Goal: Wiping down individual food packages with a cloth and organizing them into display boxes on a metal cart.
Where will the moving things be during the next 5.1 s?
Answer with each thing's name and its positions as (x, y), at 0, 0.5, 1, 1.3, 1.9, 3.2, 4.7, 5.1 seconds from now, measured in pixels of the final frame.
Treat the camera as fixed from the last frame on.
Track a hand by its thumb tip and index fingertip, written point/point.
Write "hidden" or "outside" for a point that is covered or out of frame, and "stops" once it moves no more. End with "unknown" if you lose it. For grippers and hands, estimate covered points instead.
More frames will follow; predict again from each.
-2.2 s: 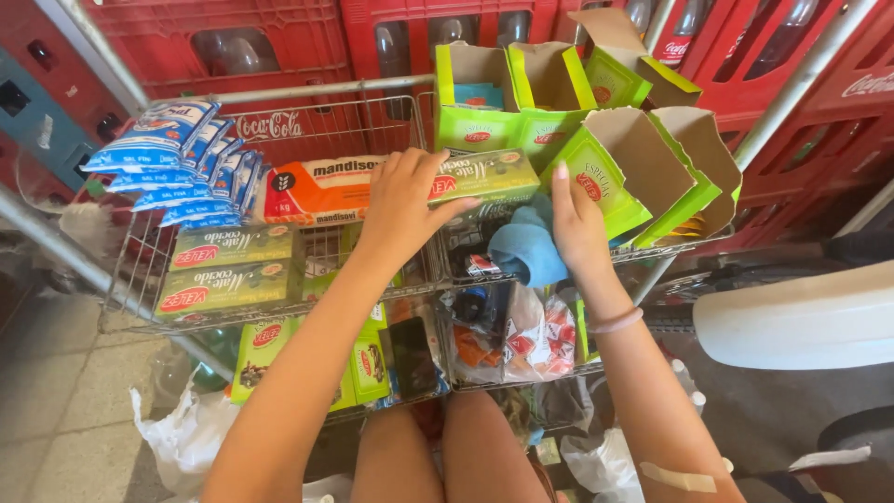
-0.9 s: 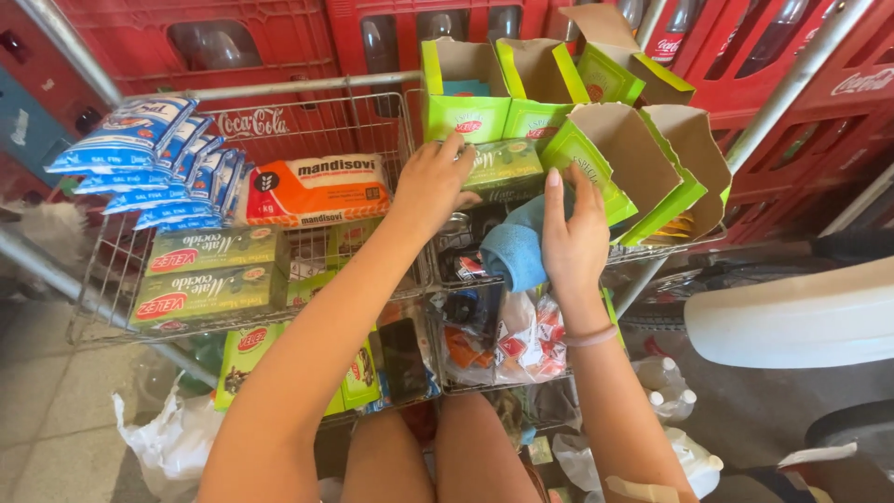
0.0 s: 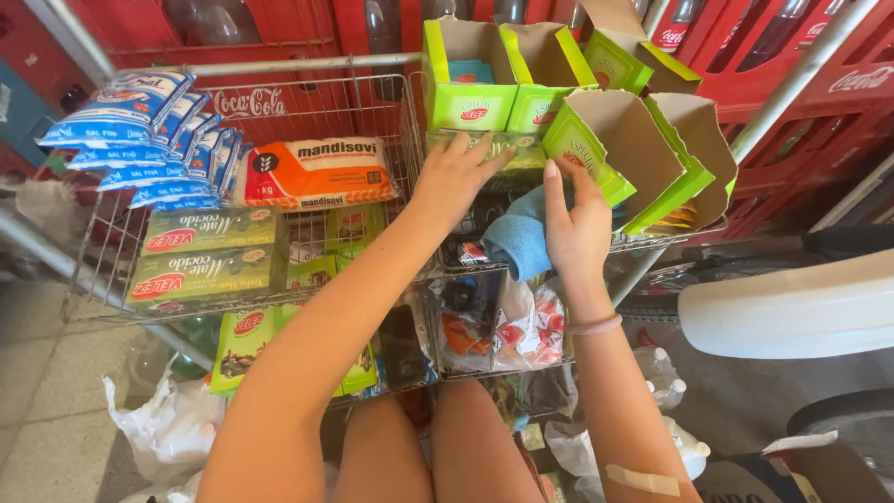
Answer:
olive green Mate Cocido tea box: (203, 275) (203, 275) (203, 275) (203, 275) (196, 277) (228, 229) (293, 157) (245, 153)
blue cleaning cloth: (518, 236) (518, 236) (523, 238) (425, 207) (378, 234) (386, 249) (357, 242) (355, 253)
left hand: (485, 164)/(510, 151) (396, 187)/(383, 166) (311, 233)/(299, 259) (307, 230)/(300, 257) (295, 227)/(295, 238) (182, 224)/(167, 167) (266, 211)/(189, 168) (226, 199)/(154, 185)
right hand: (551, 166)/(556, 160) (531, 175)/(528, 186) (533, 183)/(534, 204) (397, 147)/(410, 160) (311, 222)/(318, 209) (336, 248)/(348, 234) (311, 95)/(326, 138) (368, 258)/(338, 224)

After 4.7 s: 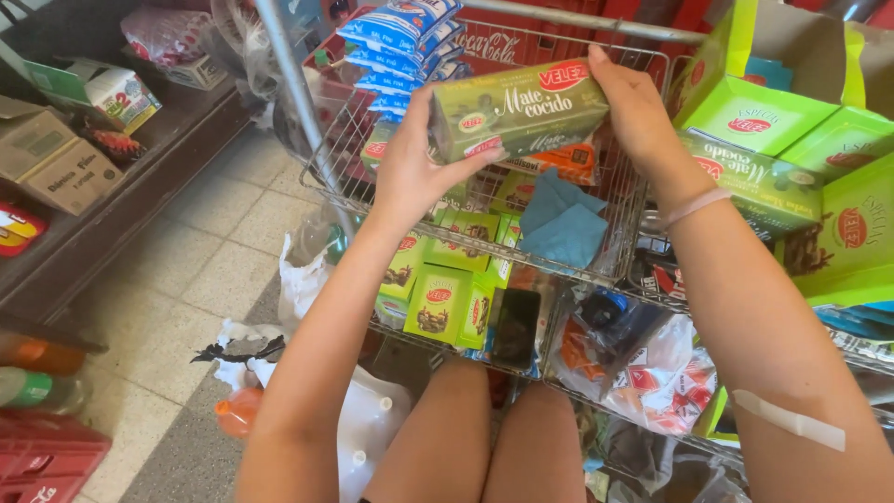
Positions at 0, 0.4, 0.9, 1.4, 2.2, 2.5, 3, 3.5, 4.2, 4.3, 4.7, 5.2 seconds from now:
olive green Mate Cocido tea box: (517, 109) (473, 92) (474, 107) (480, 117) (531, 156) (588, 167) (763, 158) (759, 178) (707, 194) (790, 201) (727, 208) (783, 222)
blue cleaning cloth: (563, 221) (556, 230) (543, 200) (652, 178) (730, 248) (741, 242) (776, 225) (750, 235) (846, 161) (775, 141) (830, 181) (757, 182)
left hand: (496, 155)/(447, 90) (468, 130)/(414, 95) (478, 142)/(417, 93) (480, 152)/(423, 100) (517, 188)/(489, 117) (546, 200)/(579, 137) (671, 142)/(730, 148) (651, 259)/(739, 161) (665, 231)/(703, 161) (664, 232)/(692, 167) (645, 228)/(705, 175) (654, 223)/(705, 175)
right hand: (591, 50)/(579, 101) (557, 240)/(534, 192) (549, 199)/(533, 178) (668, 194)/(675, 147) (715, 272)/(749, 228) (720, 265)/(753, 229) (739, 258)/(783, 219) (729, 269)/(764, 235) (782, 214)/(840, 170) (679, 204)/(714, 151) (747, 229)/(795, 178) (677, 248)/(685, 207)

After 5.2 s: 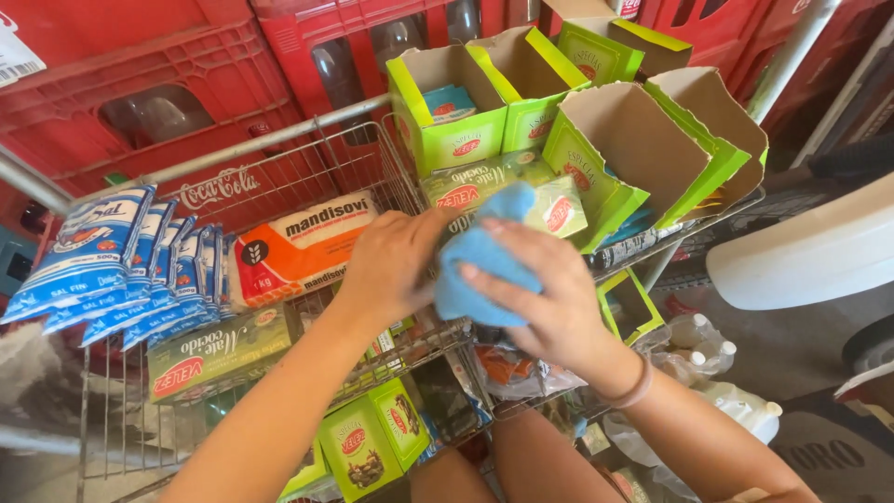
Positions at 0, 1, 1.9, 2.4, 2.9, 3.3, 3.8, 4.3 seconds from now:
olive green Mate Cocido tea box: (531, 219) (523, 211) (485, 220) (489, 231) (461, 232) (481, 226) (454, 230) (447, 233)
blue cleaning cloth: (482, 263) (443, 253) (583, 222) (581, 199) (507, 206) (557, 198) (507, 202) (497, 224)
left hand: (456, 273)/(458, 220) (441, 268)/(433, 217) (449, 231)/(435, 179) (468, 266)/(445, 193) (456, 253)/(440, 203) (454, 249)/(444, 202) (448, 242)/(430, 194) (452, 243)/(435, 197)
right hand: (481, 307)/(460, 276) (458, 281)/(411, 269) (585, 224)/(606, 181) (578, 203)/(591, 167) (510, 235)/(498, 199) (560, 213)/(564, 175) (509, 229)/(496, 189) (512, 243)/(496, 206)

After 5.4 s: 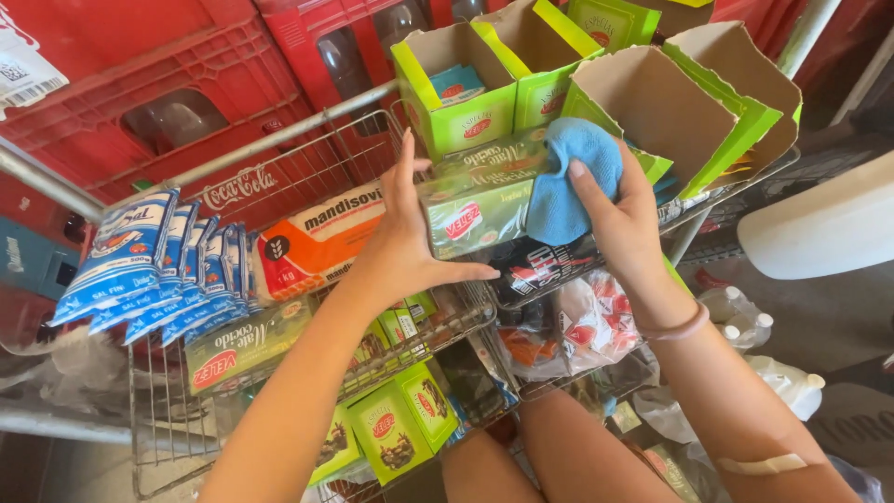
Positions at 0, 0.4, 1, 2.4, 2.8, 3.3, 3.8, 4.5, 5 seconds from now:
olive green Mate Cocido tea box: (489, 212) (496, 219) (460, 211) (474, 208) (465, 209) (490, 204) (536, 204) (455, 218) (450, 213)
blue cleaning cloth: (570, 179) (585, 174) (509, 202) (539, 187) (524, 204) (561, 204) (455, 232) (517, 212) (507, 215)
left hand: (497, 281)/(411, 137) (471, 257)/(465, 186) (475, 246)/(436, 194) (473, 246)/(434, 197) (474, 245)/(433, 191) (455, 236)/(463, 178) (441, 228)/(447, 185) (446, 251)/(431, 192) (449, 252)/(430, 188)
right hand: (574, 164)/(578, 135) (596, 165)/(617, 124) (509, 219)/(499, 186) (545, 196)/(551, 163) (525, 211)/(526, 186) (555, 190)/(570, 168) (445, 274)/(415, 255) (518, 238)/(505, 203) (526, 229)/(495, 201)

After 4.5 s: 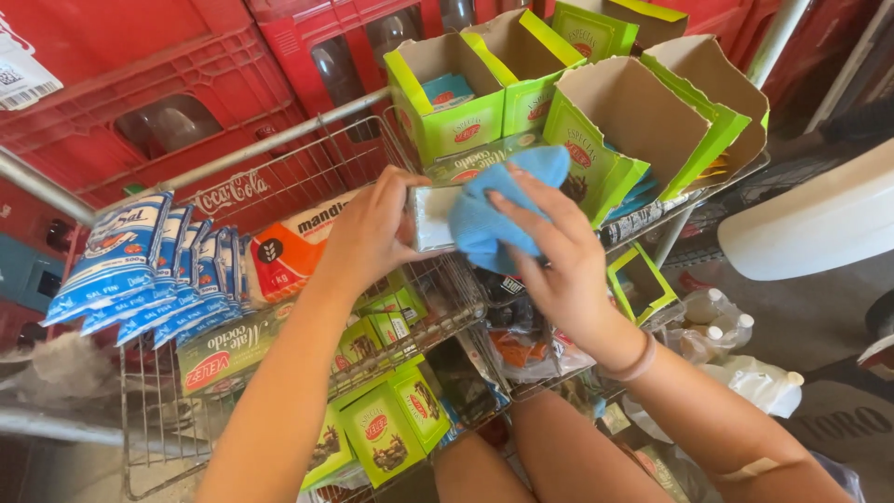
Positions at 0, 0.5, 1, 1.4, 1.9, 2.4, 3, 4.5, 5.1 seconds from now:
olive green Mate Cocido tea box: (444, 217) (439, 211) (427, 212) (428, 209) (463, 199) (449, 207) (428, 209) (418, 195) (422, 196)
blue cleaning cloth: (503, 207) (494, 211) (461, 203) (484, 201) (557, 199) (536, 221) (482, 210) (486, 215) (553, 224)
left hand: (435, 249)/(421, 191) (438, 249)/(420, 187) (438, 255)/(414, 187) (438, 251)/(412, 187) (437, 231)/(420, 144) (451, 240)/(452, 176) (447, 234)/(425, 173) (441, 219)/(414, 167) (435, 228)/(449, 189)
right hand: (504, 232)/(491, 198) (511, 225)/(482, 197) (474, 220)/(452, 188) (493, 214)/(474, 181) (565, 188)/(563, 175) (543, 209)/(547, 200) (509, 212)/(474, 186) (511, 214)/(486, 180) (572, 196)/(551, 173)

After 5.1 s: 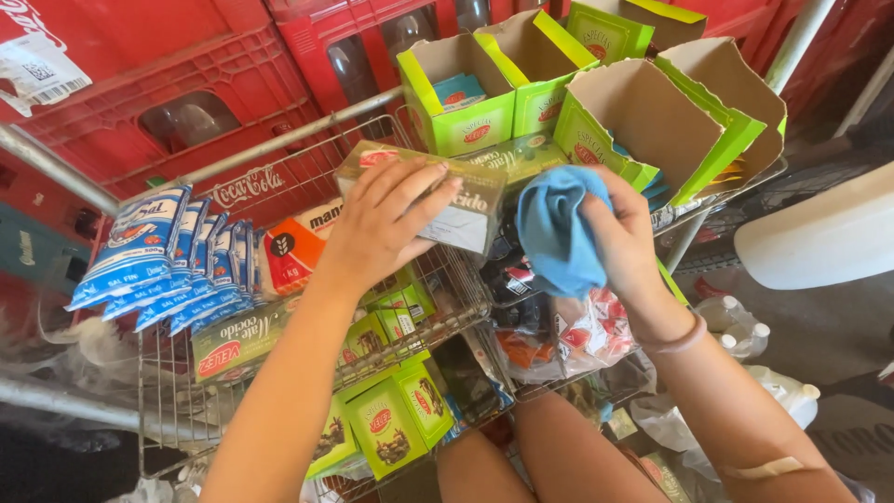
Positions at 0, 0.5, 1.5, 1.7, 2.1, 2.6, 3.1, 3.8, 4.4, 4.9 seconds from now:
olive green Mate Cocido tea box: (430, 196) (455, 195) (436, 165) (450, 183) (442, 180) (432, 181) (460, 196) (480, 236) (541, 217) (555, 195)
blue cleaning cloth: (562, 226) (534, 254) (562, 203) (586, 185) (528, 175) (505, 199) (566, 252) (587, 254) (622, 234) (622, 234)
left hand: (443, 227)/(457, 189) (420, 213)/(476, 190) (421, 199)/(402, 144) (440, 216)/(448, 177) (433, 211)/(428, 166) (437, 216)/(442, 169) (459, 234)/(474, 172) (464, 268)/(457, 202) (527, 257)/(515, 183) (555, 236)/(543, 174)
right hand: (582, 198)/(561, 175) (515, 232)/(505, 235) (579, 175)/(579, 177) (602, 165)/(620, 152) (533, 160)/(546, 148) (509, 196)/(514, 178) (543, 222)/(534, 182) (545, 258)/(528, 167) (640, 164)/(633, 175) (663, 161)/(658, 185)

